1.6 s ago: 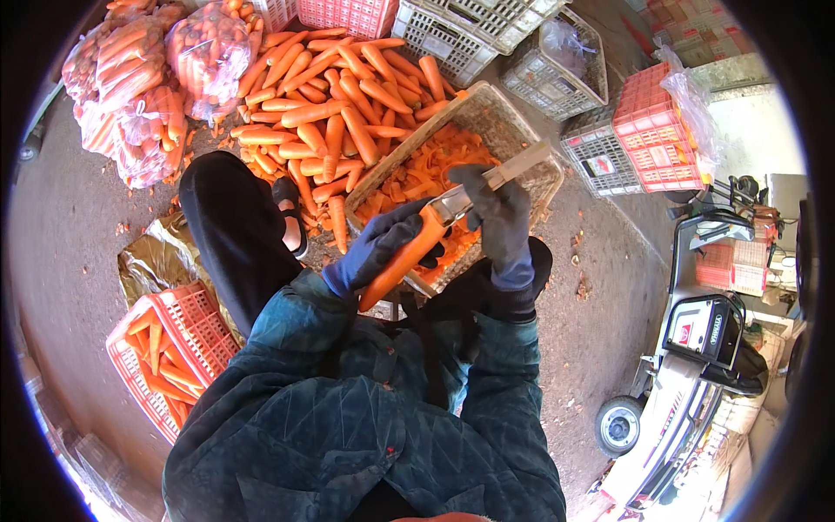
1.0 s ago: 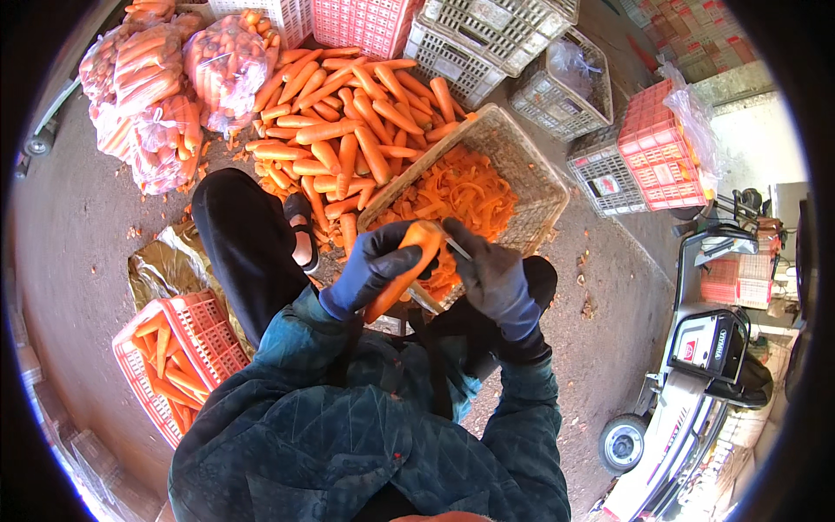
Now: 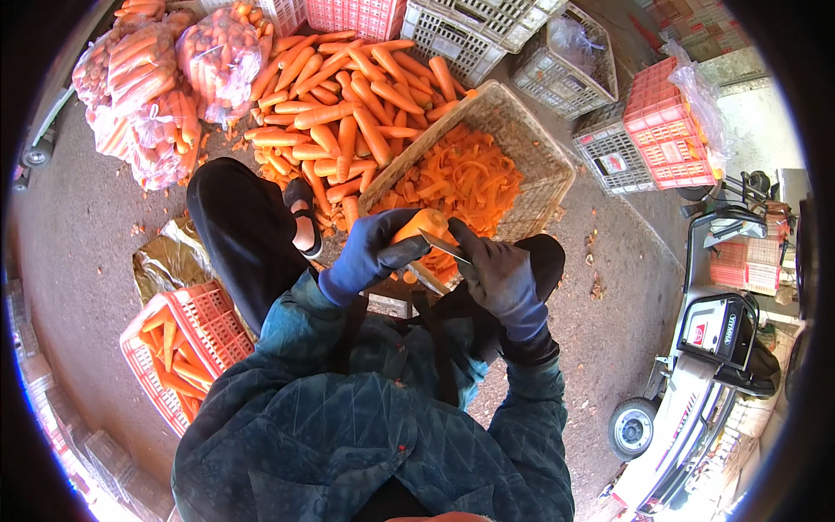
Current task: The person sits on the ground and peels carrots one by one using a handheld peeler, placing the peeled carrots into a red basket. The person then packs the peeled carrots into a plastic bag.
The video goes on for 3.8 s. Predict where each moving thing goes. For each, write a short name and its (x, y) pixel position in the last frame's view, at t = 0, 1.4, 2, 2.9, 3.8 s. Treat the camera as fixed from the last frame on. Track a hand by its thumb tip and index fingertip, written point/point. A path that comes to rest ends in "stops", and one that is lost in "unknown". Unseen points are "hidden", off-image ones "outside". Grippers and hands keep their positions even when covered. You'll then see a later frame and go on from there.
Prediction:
long tapered carrot: (420, 231) (399, 220) (404, 233) (395, 242) (385, 216)
metal peeler with knife blade: (457, 254) (535, 261) (429, 237) (450, 201) (414, 220)
left hand: (424, 245)/(425, 216) (380, 167)/(418, 169) (388, 185)/(419, 191) (386, 194)/(409, 195) (365, 172)/(398, 174)
right hand: (469, 265)/(461, 221) (523, 259)/(516, 253) (409, 247)/(400, 246) (432, 207)/(423, 202) (395, 225)/(386, 224)

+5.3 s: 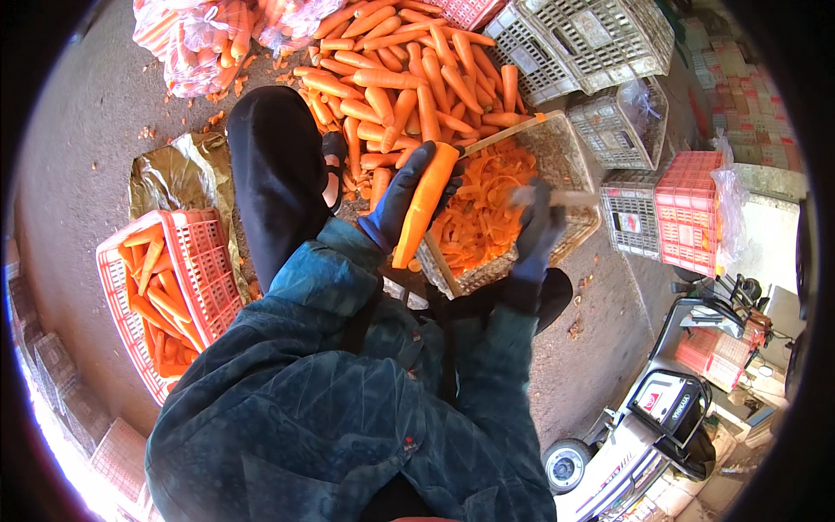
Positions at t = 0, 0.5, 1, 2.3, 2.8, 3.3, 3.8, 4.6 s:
long tapered carrot: (425, 204) (442, 234) (434, 207) (436, 210) (427, 181) (450, 223) (429, 188) (443, 251)
metal peeler with knife blade: (551, 198) (518, 180) (500, 239) (478, 202) (543, 198) (535, 174) (560, 199) (576, 221)
left hand: (424, 149)/(456, 157) (457, 178)/(474, 191) (434, 154)/(461, 165) (437, 161)/(460, 173) (422, 125)/(458, 133) (468, 173)/(484, 188) (437, 143)/(476, 151) (486, 198)/(509, 228)
right hand: (543, 185)/(535, 186) (505, 171)/(496, 170) (480, 225)/(470, 221) (460, 204)/(451, 195) (532, 188)/(525, 187) (528, 167)/(519, 160) (551, 189)/(547, 197) (563, 217)/(554, 195)

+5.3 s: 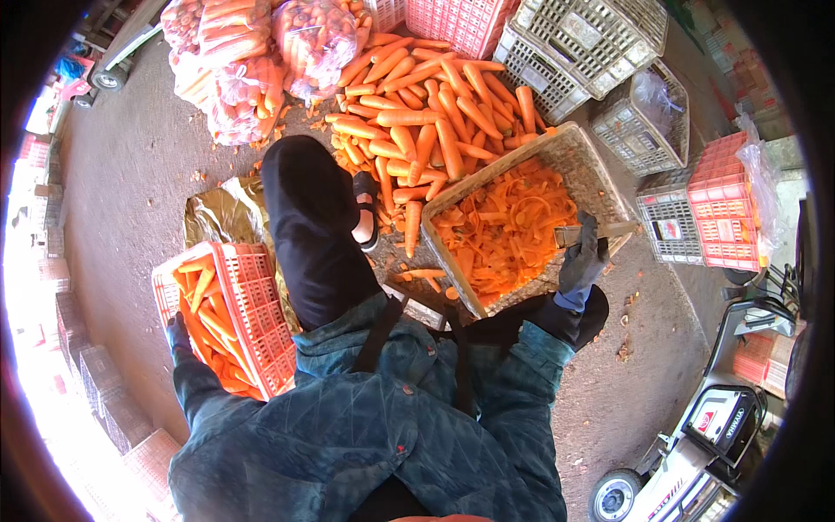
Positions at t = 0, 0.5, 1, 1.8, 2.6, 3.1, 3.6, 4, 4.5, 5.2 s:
metal peeler with knife blade: (594, 232) (564, 217) (568, 221) (506, 261) (500, 263) (508, 264) (517, 264) (514, 249) (585, 266) (508, 283)
thick carrot: hidden hidden (412, 126) (461, 244) (460, 244) (471, 260) (457, 239) (472, 179) (523, 267) (479, 253)
left hand: (179, 311)/(180, 313) (393, 140)/(410, 127) (418, 114)/(400, 110) (490, 254)/(492, 224) (478, 260)/(484, 223) (491, 274)/(492, 247) (481, 247)/(478, 215) (439, 136)/(462, 127) (473, 282)/(504, 246) (487, 284)/(497, 243)
right hand: (594, 232)/(589, 218) (558, 214)/(548, 213) (566, 213)/(553, 221) (515, 270)/(521, 237) (506, 272)/(511, 242) (574, 277)/(578, 268) (502, 264)/(480, 265) (520, 258)/(490, 251) (586, 268)/(557, 241) (513, 286)/(519, 247)

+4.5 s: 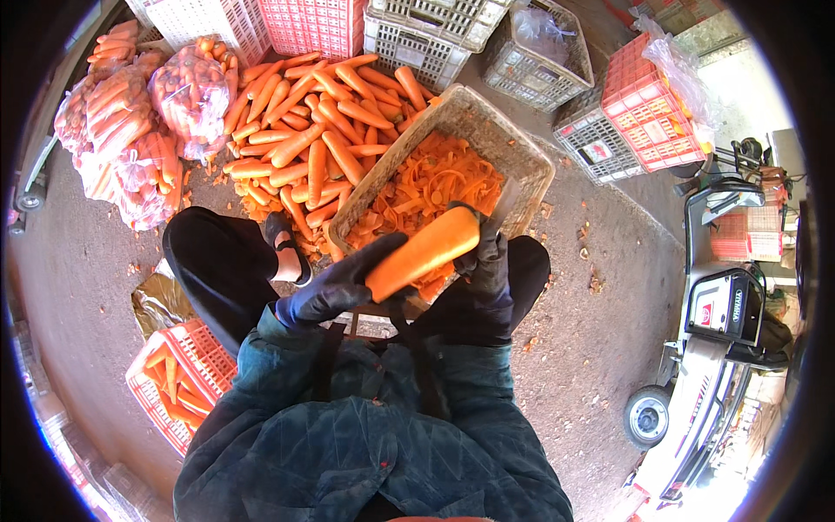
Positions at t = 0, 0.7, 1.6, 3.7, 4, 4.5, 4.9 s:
metal peeler with knife blade: (493, 224) (421, 272) (400, 283) (397, 278) (400, 266) (507, 210) (541, 233)
thick carrot: (424, 253) (377, 256) (370, 289) (363, 263) (373, 262) (357, 274) (351, 243)
left hand: (374, 291)/(400, 239) (397, 284)/(392, 239) (389, 311)/(397, 278) (384, 293)/(373, 240) (392, 290)/(368, 241) (385, 308)/(371, 250) (336, 212)/(348, 187)
right hand: (494, 227)/(455, 211) (427, 273)/(416, 234) (396, 260)/(385, 222) (410, 272)/(393, 226) (410, 264)/(398, 224) (493, 208)/(497, 208) (521, 220)/(531, 236)

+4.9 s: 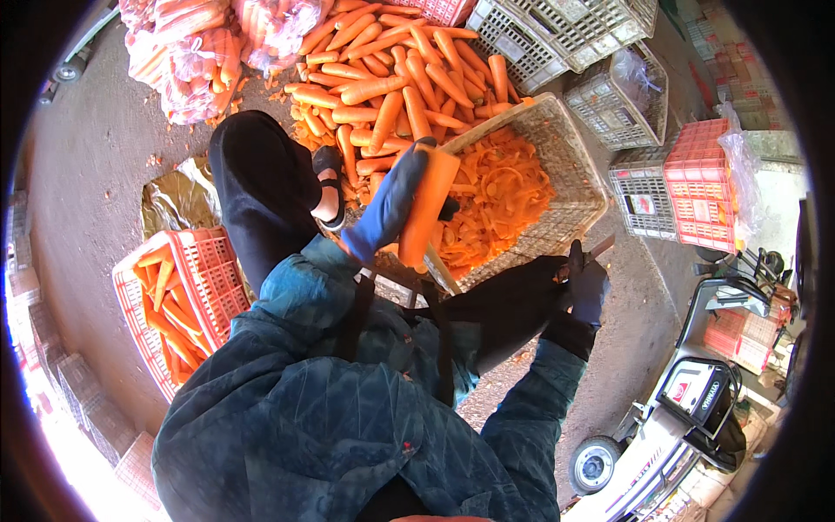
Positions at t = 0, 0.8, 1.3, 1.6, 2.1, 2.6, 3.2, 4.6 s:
metal peeler with knife blade: (583, 260) (504, 218) (474, 189) (532, 180) (469, 235) (459, 239) (535, 176) (475, 194)
thick carrot: (428, 206) (420, 218) (427, 244) (433, 267) (419, 208) (416, 216) (401, 205) (416, 214)
left hand: (431, 170)/(440, 150) (414, 179)/(440, 186) (424, 188)/(445, 201) (431, 206)/(462, 223) (411, 172)/(436, 176) (404, 175)/(431, 181) (385, 166)/(427, 171) (409, 179)/(441, 187)
right hand: (572, 241)/(572, 259) (465, 221)/(458, 213) (457, 193)/(451, 194) (527, 182)/(527, 188) (444, 234)/(439, 222) (439, 238)/(428, 233) (519, 170)/(515, 178) (458, 193)/(449, 189)

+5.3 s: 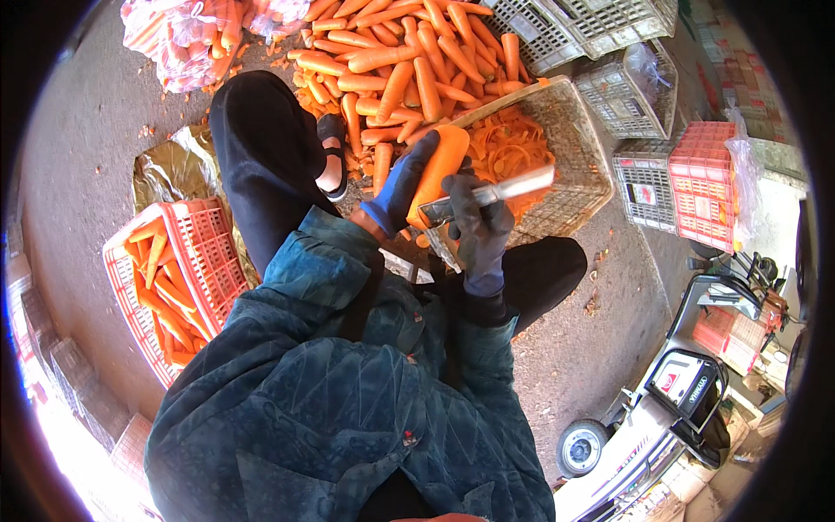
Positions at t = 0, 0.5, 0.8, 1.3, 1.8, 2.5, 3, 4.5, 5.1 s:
metal peeler with knife blade: (487, 196) (548, 178) (482, 193) (555, 182) (537, 154) (537, 172) (556, 199) (626, 209) (566, 197)
thick carrot: (438, 175) (426, 175) (438, 182) (433, 161) (462, 193) (463, 195) (454, 181) (411, 238) (215, 337)
left hand: (429, 135)/(460, 145) (416, 131)/(450, 139) (432, 143)/(459, 156) (423, 117)/(454, 131) (468, 149)/(488, 164) (471, 151)/(490, 166) (452, 136)/(482, 150) (411, 185)/(457, 189) (205, 344)/(204, 338)
right hand: (468, 192)/(456, 180) (534, 170)/(524, 171) (463, 190)/(454, 184) (539, 168)/(532, 168) (524, 147)/(517, 145) (514, 167)/(506, 160) (540, 188)/(528, 176) (614, 200)/(624, 180) (551, 199)/(573, 173)

